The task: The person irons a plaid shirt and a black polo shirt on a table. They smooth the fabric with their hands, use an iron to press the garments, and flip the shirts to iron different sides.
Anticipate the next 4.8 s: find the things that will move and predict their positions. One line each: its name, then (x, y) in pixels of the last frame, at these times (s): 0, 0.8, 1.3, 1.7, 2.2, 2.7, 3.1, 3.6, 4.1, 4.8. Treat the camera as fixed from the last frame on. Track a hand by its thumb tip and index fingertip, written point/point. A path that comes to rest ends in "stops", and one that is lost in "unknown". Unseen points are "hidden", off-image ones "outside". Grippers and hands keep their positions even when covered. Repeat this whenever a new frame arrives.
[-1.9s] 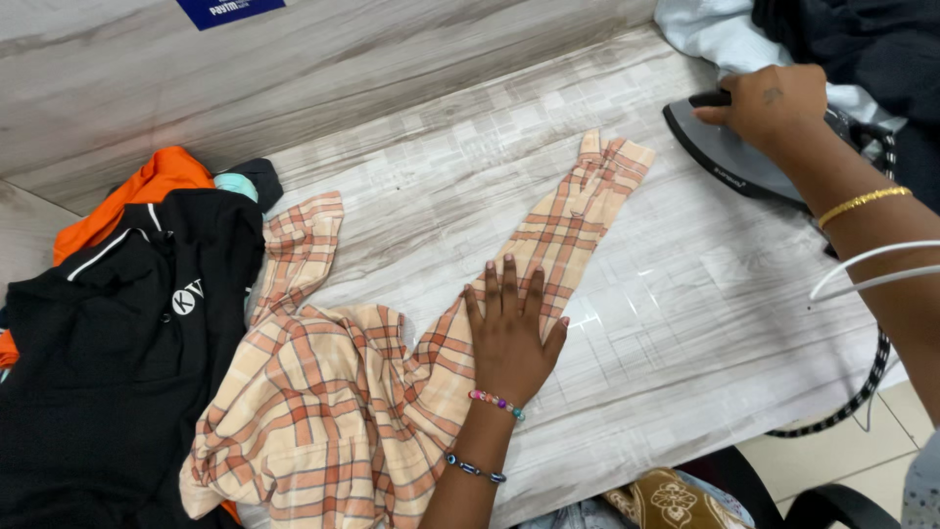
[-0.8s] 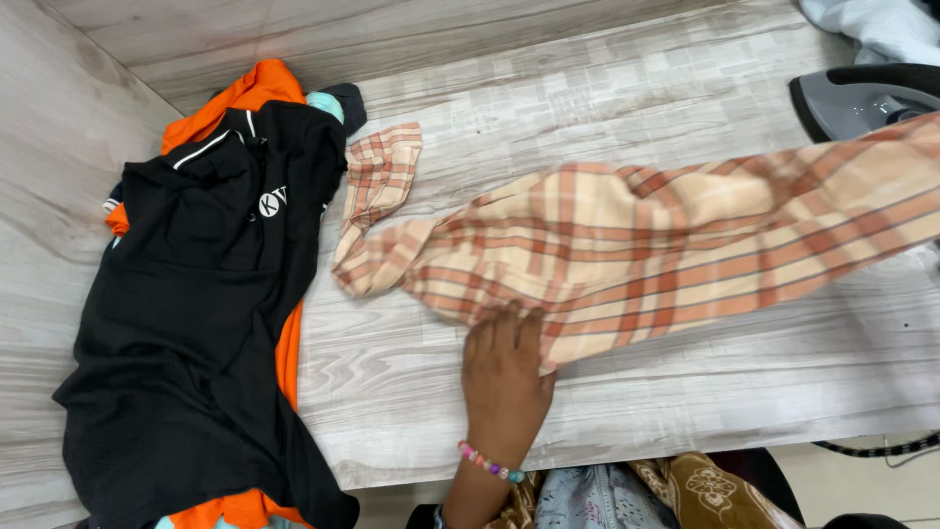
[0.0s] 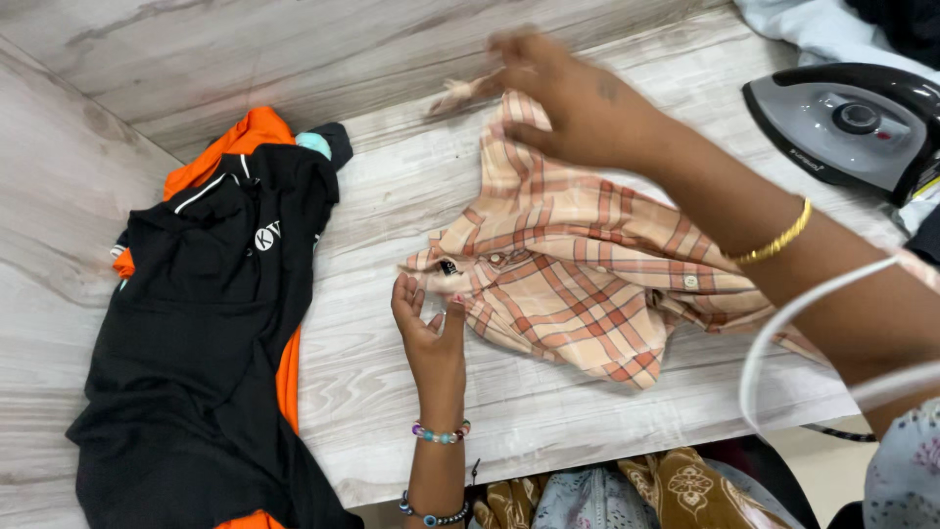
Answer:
peach plaid shirt: (580, 272) (577, 266) (514, 312) (514, 321) (565, 268) (548, 292) (557, 232) (541, 231) (566, 252) (569, 220)
left hand: (460, 291)/(409, 270) (413, 288)/(414, 256) (334, 373)/(314, 310) (394, 362)/(372, 313) (440, 382)/(444, 341) (491, 365)/(494, 339) (382, 268)/(400, 237) (396, 337)/(358, 292) (392, 370)/(378, 325) (482, 247)/(449, 198)
right hand: (515, 129)/(499, 97) (726, 285)/(714, 236) outside (642, 339)/(642, 310) (873, 197)/(850, 187) (662, 303)/(668, 284) (714, 197)/(704, 190) (740, 238)/(750, 220) (788, 218)/(795, 196) (629, 184)/(644, 138)

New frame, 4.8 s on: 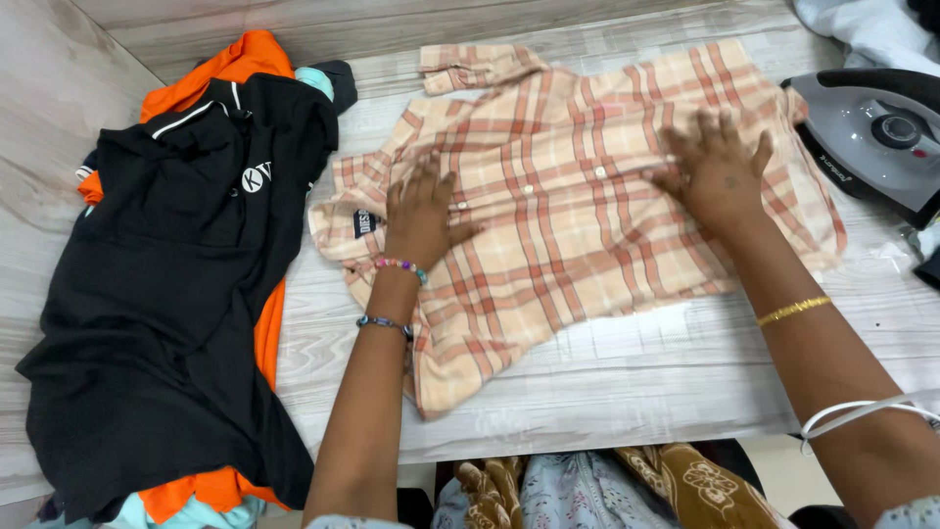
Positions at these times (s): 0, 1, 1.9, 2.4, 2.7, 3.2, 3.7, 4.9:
peach plaid shirt: (573, 206) (593, 154) (595, 263) (571, 181) (577, 191) stops
grey and black electric iron: (878, 135) (878, 135) (878, 135) (878, 135) (878, 135) (878, 135) (846, 168) (555, 256)
left hand: (482, 226)/(452, 169) (357, 254)/(350, 221) (365, 360)/(349, 313) (473, 228)/(431, 157) (466, 287)/(427, 229) (562, 337)/(522, 260) (651, 382)/(627, 298) (587, 378)/(558, 328)
right hand: (643, 175)/(664, 127) (795, 200)/(808, 211) (716, 290)/(720, 242) (645, 202)/(669, 125) (687, 255)/(718, 187) (881, 116)/(933, 77) (784, 177)/(811, 132) (537, 255)/(530, 208)

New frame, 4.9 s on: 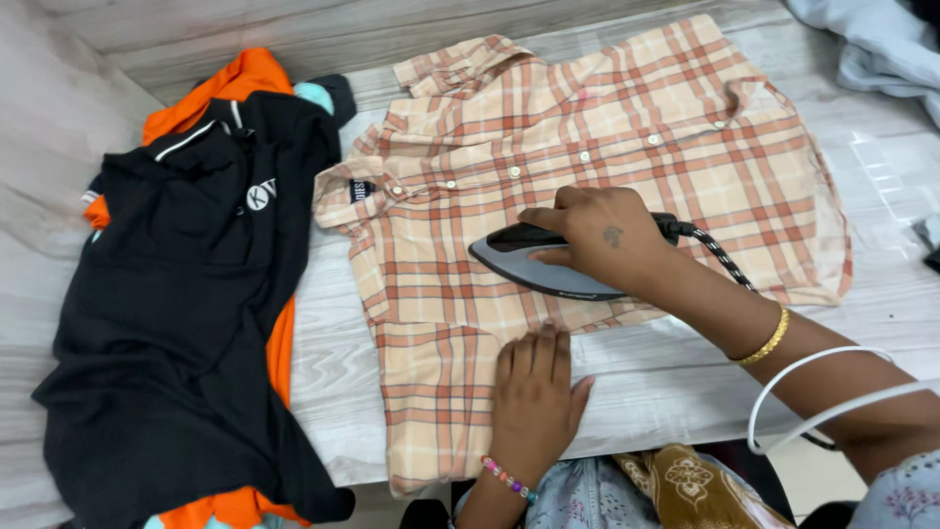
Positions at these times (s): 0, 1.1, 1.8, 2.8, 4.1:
grey and black electric iron: (566, 262) (842, 210) (510, 287) (839, 278) (633, 170)
left hand: (592, 380)/(562, 331) (608, 418)/(579, 361) (549, 388)/(537, 349) (497, 360)/(449, 302) (411, 85)/(373, 40)
right hand: (538, 259)/(529, 212) (793, 196)/(825, 160) (499, 275)/(495, 227) (823, 243)/(859, 210) (607, 170)/(616, 128)

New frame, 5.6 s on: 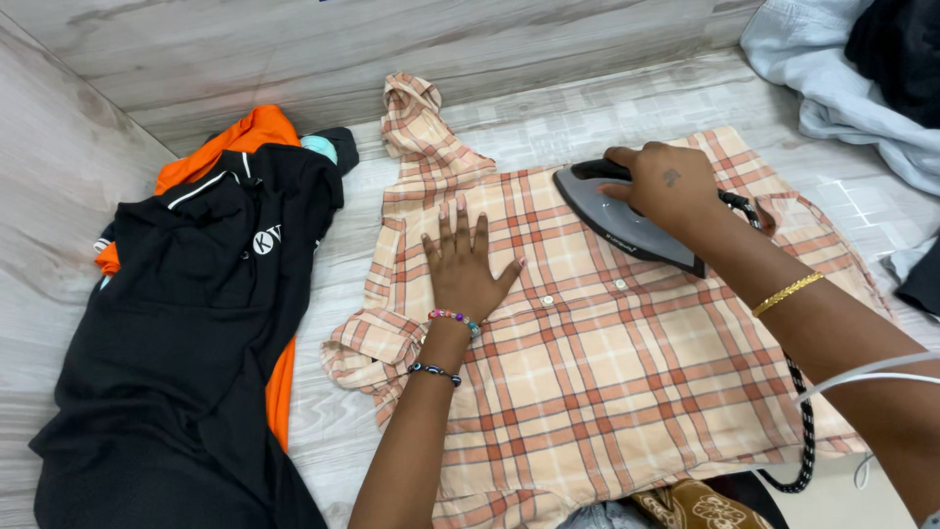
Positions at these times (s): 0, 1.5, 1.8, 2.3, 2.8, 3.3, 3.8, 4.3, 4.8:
peach plaid shirt: (595, 323) (595, 323) (585, 304) (618, 425) (570, 229) (611, 379) (607, 279) stops
grey and black electric iron: (632, 213) (840, 166) stops
left hand: (523, 260)/(480, 216) (486, 321)/(457, 250) (442, 423)/(405, 332) outside/(416, 512) (494, 381)/(460, 299) (405, 464)/(412, 455) (451, 109)/(411, 22) (414, 461)/(391, 436) (426, 407)/(405, 400)
right hand: (603, 195)/(612, 158) (726, 267)/(739, 179) (675, 305)/(679, 221) (808, 451)/(808, 455) (673, 267)/(685, 203) (768, 383)/(767, 383) (793, 94)/(802, 68) (630, 303)/(630, 254) (418, 336)/(394, 314)

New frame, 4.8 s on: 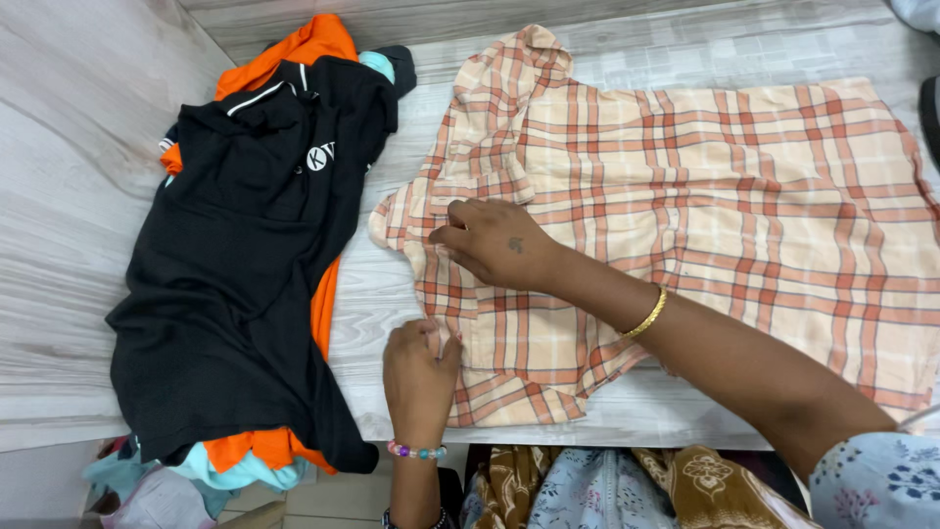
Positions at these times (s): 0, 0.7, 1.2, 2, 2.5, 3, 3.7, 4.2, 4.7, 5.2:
peach plaid shirt: (661, 235) (698, 234) (656, 236) (651, 226) (636, 195) stops
grey and black electric iron: (931, 121) (931, 121) (931, 121) (931, 121) (931, 121) (931, 121) (931, 121) (886, 223) (826, 249) (735, 258)
left hand: (453, 335)/(434, 326) (497, 276)/(505, 269) (452, 345)/(433, 304) (538, 56)/outside (525, 106)/(499, 69) (574, 241)/(549, 180) (672, 350)/(664, 267) (718, 442)/(722, 363) (715, 446)/(724, 369) (630, 412)/(623, 367)
right hand: (454, 265)/(433, 239) (575, 111)/(565, 73) (517, 235)/(485, 221) (736, 143)/(747, 109) (719, 90)/(735, 53) (684, 212)/(691, 159) outside (823, 192)/(854, 163) (770, 218)/(804, 183) (709, 230)/(727, 193)

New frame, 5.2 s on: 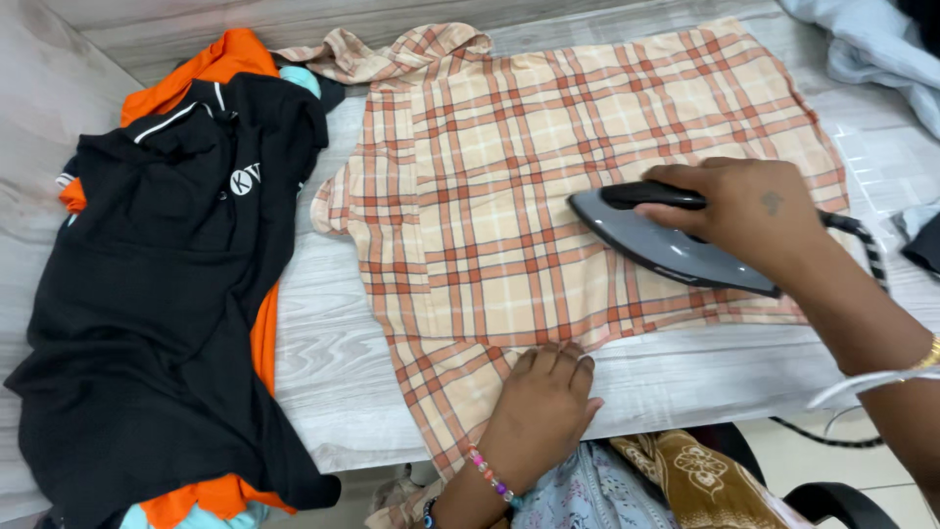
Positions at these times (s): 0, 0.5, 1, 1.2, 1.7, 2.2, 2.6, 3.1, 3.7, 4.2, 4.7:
grey and black electric iron: (676, 238) (578, 285) (507, 230) (501, 186) (518, 162) (617, 105) (593, 116) (606, 94) (662, 88) (719, 72) (760, 67)
left hand: (600, 406)/(586, 361) (476, 333)/(418, 283) (485, 313)/(411, 261) (481, 322)/(413, 273) (432, 172)/(402, 137) (428, 171)/(397, 136) (499, 145)/(471, 103) (494, 142)/(454, 106) stops
right hand: (646, 215)/(657, 177) (560, 296)/(545, 247) (472, 219)/(476, 176) (460, 164)/(477, 132) (477, 137)/(497, 108) (585, 61)/(614, 57) (558, 106)/(569, 72) (575, 72)/(596, 47) (629, 61)/(657, 40) (689, 36)/(723, 17) (735, 19)/(777, 9)

